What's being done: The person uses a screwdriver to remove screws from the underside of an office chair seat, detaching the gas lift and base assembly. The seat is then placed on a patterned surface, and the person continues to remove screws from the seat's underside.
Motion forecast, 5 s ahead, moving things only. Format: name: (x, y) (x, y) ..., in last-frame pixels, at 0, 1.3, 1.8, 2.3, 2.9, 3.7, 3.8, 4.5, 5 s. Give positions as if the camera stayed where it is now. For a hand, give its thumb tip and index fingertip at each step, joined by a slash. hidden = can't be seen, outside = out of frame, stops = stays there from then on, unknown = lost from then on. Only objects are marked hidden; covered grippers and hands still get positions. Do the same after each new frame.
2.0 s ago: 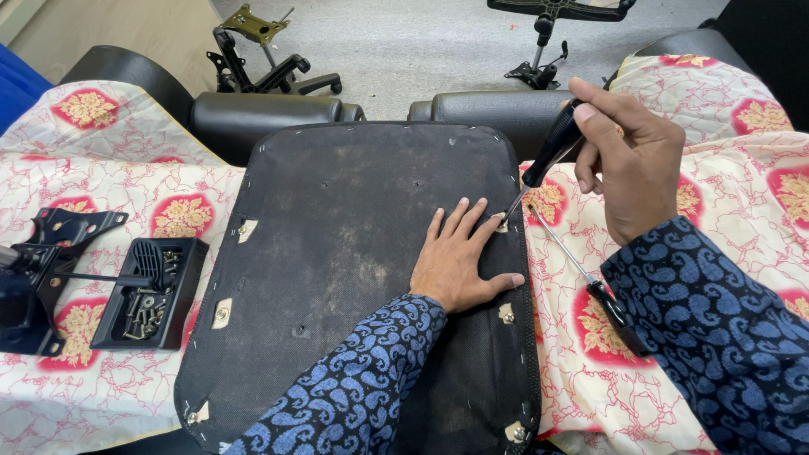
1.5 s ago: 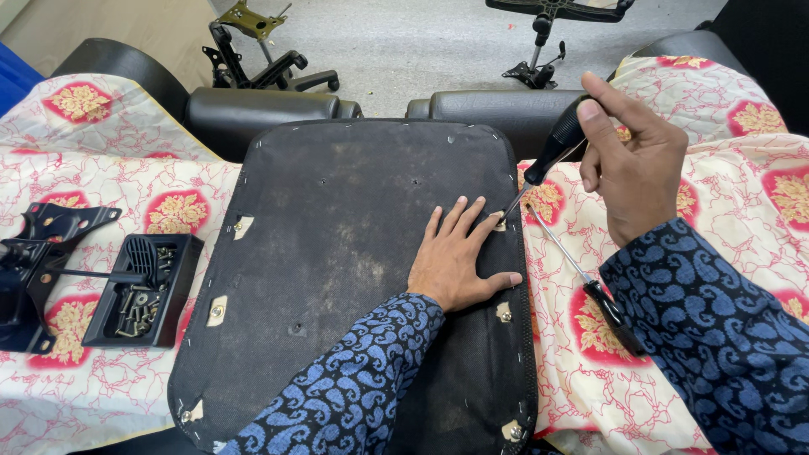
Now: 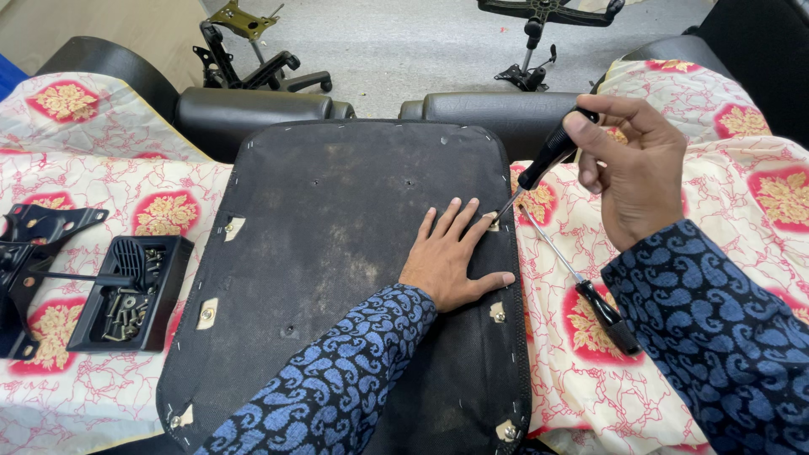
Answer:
right hand: (578, 116)/(578, 101) (579, 113)/(577, 98) (586, 112)/(583, 94) (578, 114)/(579, 93) (585, 117)/(584, 97) (624, 116)/(594, 98) (613, 109)/(592, 97) (594, 106)/(593, 85) (596, 105)/(590, 93)

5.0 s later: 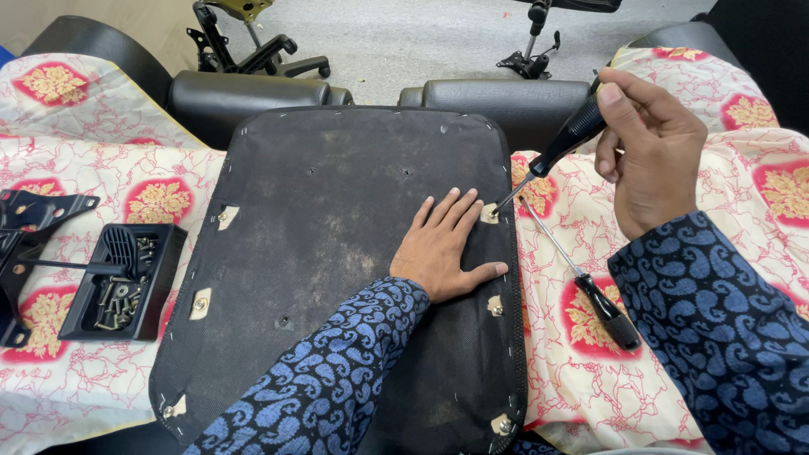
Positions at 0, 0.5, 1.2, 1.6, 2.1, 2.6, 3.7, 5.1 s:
right hand: (608, 91)/(601, 77) (607, 100)/(602, 85) (602, 102)/(608, 68) (624, 86)/(606, 76) (616, 99)/(601, 84) (598, 109)/(578, 87) (606, 106)/(581, 76) (581, 101)/(580, 77)

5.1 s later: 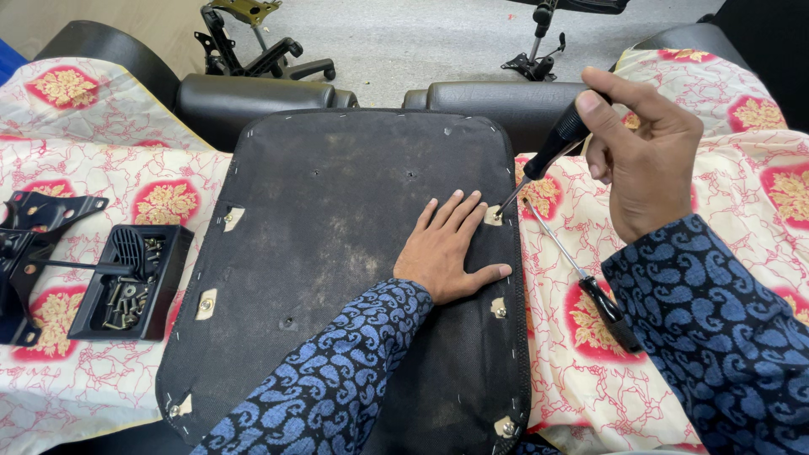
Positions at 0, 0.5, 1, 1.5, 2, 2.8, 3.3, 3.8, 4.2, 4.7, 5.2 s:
right hand: (585, 102)/(584, 79) (592, 98)/(591, 76) (594, 99)/(592, 83) (605, 96)/(589, 81) (611, 103)/(593, 83) (595, 97)/(595, 70) (592, 97)/(592, 77) (597, 92)/(592, 78) (611, 95)/(593, 76) stops

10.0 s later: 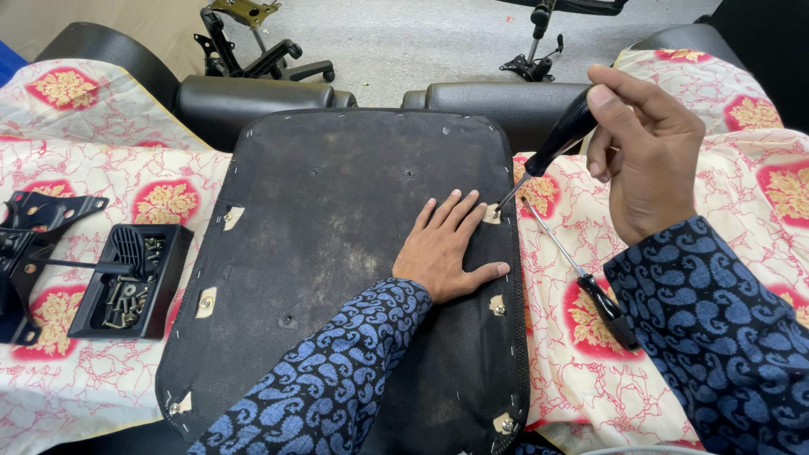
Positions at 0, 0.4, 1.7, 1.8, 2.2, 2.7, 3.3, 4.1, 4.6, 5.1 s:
right hand: (596, 94)/(589, 73) (589, 94)/(585, 71) (619, 98)/(593, 76) (603, 96)/(589, 77) (617, 99)/(589, 79) (618, 100)/(587, 75) (616, 93)/(592, 67) (603, 95)/(594, 63) (611, 97)/(600, 70) (594, 98)/(587, 73)

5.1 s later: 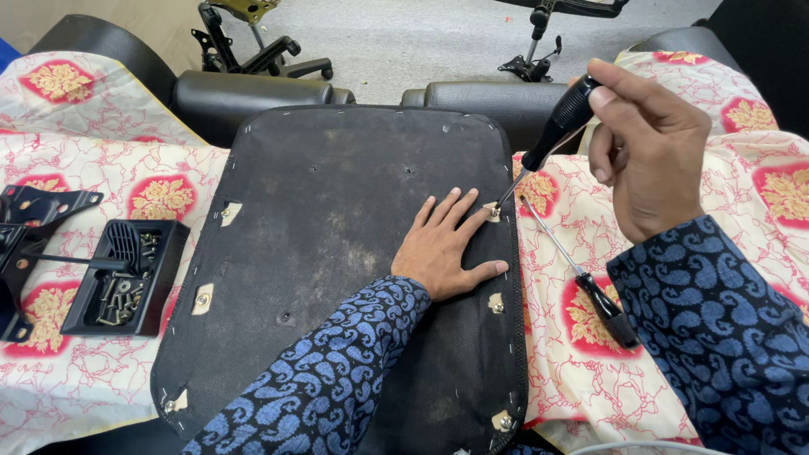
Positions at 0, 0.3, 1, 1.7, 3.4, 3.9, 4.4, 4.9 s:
right hand: (597, 99)/(590, 74) (589, 92)/(591, 75) (606, 98)/(598, 74) (610, 95)/(597, 81) (604, 90)/(587, 65) (612, 90)/(599, 74) (626, 93)/(608, 71) (608, 89)/(601, 81)

